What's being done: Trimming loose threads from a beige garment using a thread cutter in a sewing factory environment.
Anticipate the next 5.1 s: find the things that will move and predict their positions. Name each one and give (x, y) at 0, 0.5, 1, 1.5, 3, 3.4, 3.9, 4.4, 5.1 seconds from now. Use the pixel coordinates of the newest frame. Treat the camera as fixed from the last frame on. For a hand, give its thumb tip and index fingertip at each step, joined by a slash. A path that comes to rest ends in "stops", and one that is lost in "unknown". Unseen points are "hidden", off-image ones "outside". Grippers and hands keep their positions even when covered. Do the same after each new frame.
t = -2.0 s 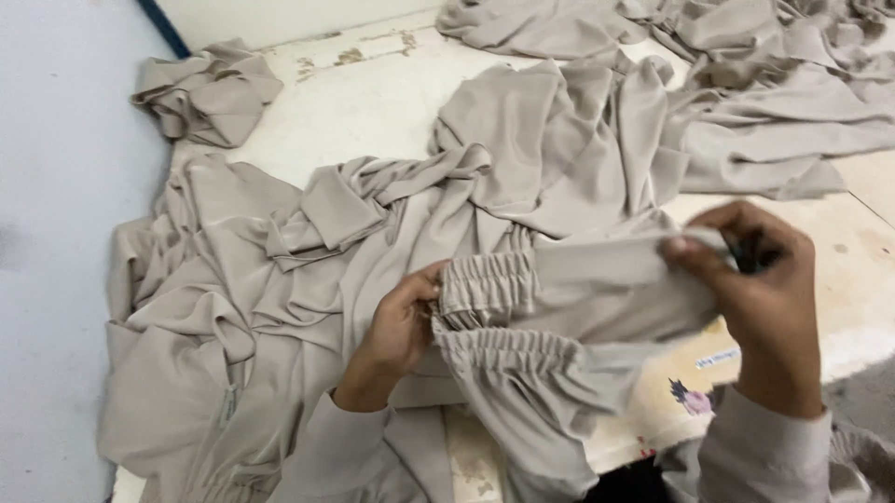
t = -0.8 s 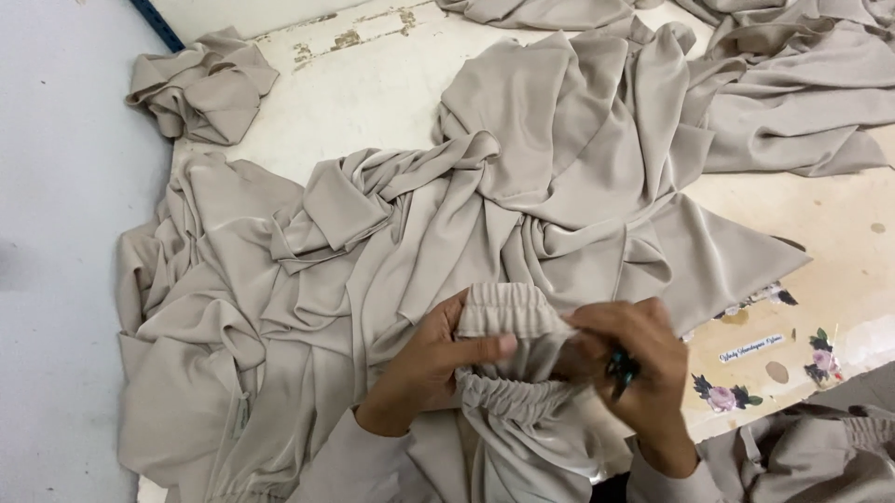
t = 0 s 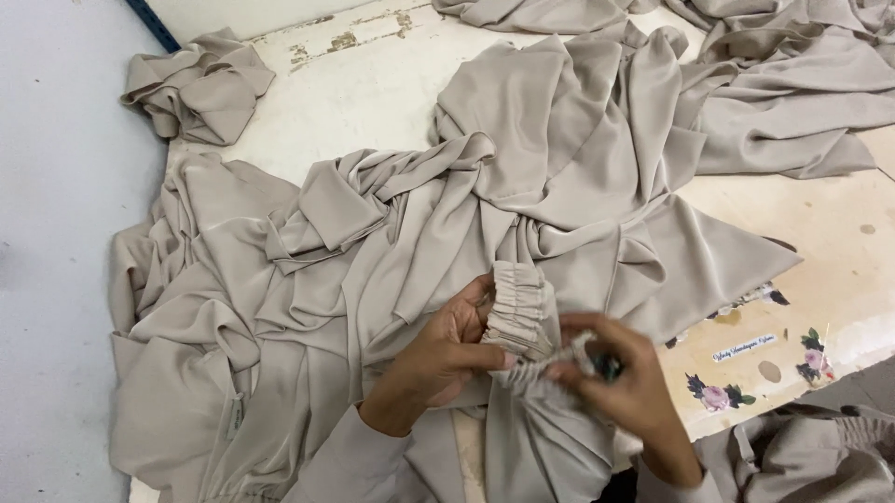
beige garment with elastic waistband: (538, 384) (529, 377) (518, 386) (428, 413) (435, 416) (474, 415) (472, 412) (477, 434) (462, 426)
teal and black thread cutter: (604, 366) (571, 493) (588, 412) (494, 464) (510, 395) (547, 337) (573, 324) (559, 337) (533, 359)
left hand: (515, 363)/(522, 278) (508, 354)/(523, 273) (496, 366)/(520, 276) (387, 394)/(402, 280) (403, 301)/(387, 286) (449, 340)/(476, 278) (469, 325)/(480, 336) (495, 376)/(497, 372) (454, 360)/(500, 320)
right hand: (555, 365)/(559, 328) (510, 470)/(514, 459) (531, 402)/(561, 355) (469, 471)/(476, 472) (467, 401)/(470, 355) (497, 326)/(501, 333) (519, 315)/(525, 327) (518, 312)/(525, 328) (509, 355)/(507, 349)

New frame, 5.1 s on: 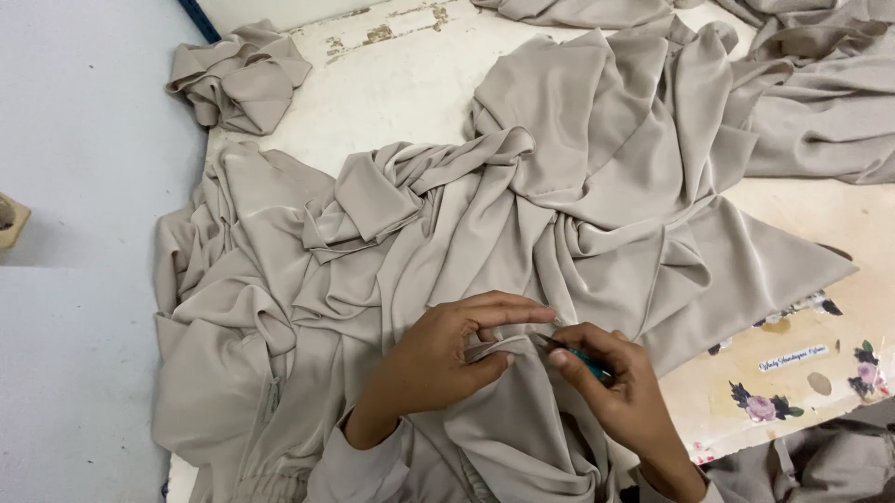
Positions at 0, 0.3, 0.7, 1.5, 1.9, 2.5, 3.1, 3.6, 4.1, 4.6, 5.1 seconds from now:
beige garment with elastic waistband: (515, 423) (516, 422) (513, 428) (531, 422) (512, 435) (528, 445) (515, 448) (526, 437) (519, 437) (514, 439) (516, 431)
teal and black thread cutter: (579, 359) (582, 360) (569, 368) (659, 372) (566, 432) (585, 387) (594, 423) (612, 388) (587, 398) (566, 395) (604, 376)
left hand: (506, 356)/(555, 317) (509, 359)/(561, 322) (499, 361)/(553, 302) (503, 329)/(512, 357) (487, 315)/(499, 346) (493, 395)/(479, 419) (467, 385)/(476, 421) (476, 365)/(487, 386) (467, 364)/(483, 392) (471, 363)/(490, 386) (433, 352)/(461, 384)
right hand: (554, 354)/(551, 348) (554, 354)/(548, 349) (544, 381)/(530, 344) (605, 347)/(602, 350) (545, 391)/(556, 384) (527, 392)/(522, 384) (537, 427)/(546, 400) (593, 401)/(583, 362) (566, 395)/(555, 384) (548, 396)/(579, 387) (583, 409)/(570, 371)

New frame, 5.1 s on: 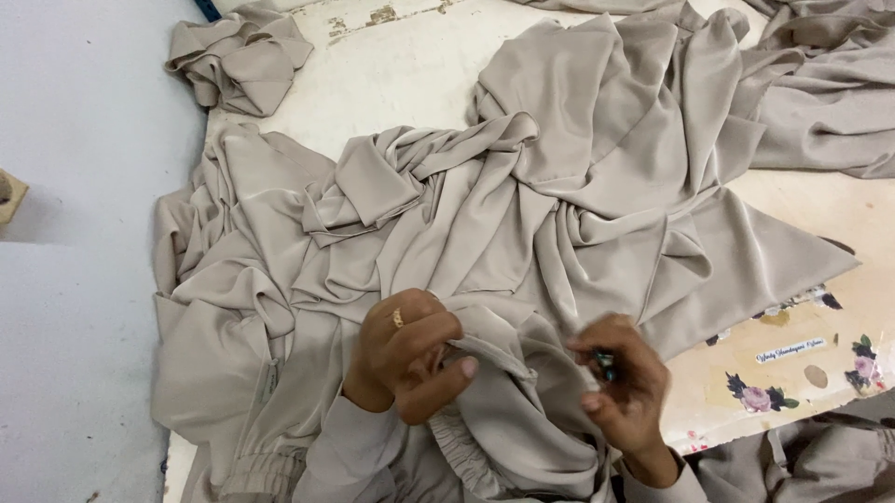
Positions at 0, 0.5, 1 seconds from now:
beige garment with elastic waistband: (515, 416) (505, 392) (558, 387)
teal and black thread cutter: (604, 365) (618, 354) (656, 323)
left hand: (433, 336)/(460, 368) (425, 283)/(439, 280) (551, 329)/(551, 286)
right hand: (582, 396)/(570, 359) (567, 344)/(577, 327) (630, 301)/(618, 290)

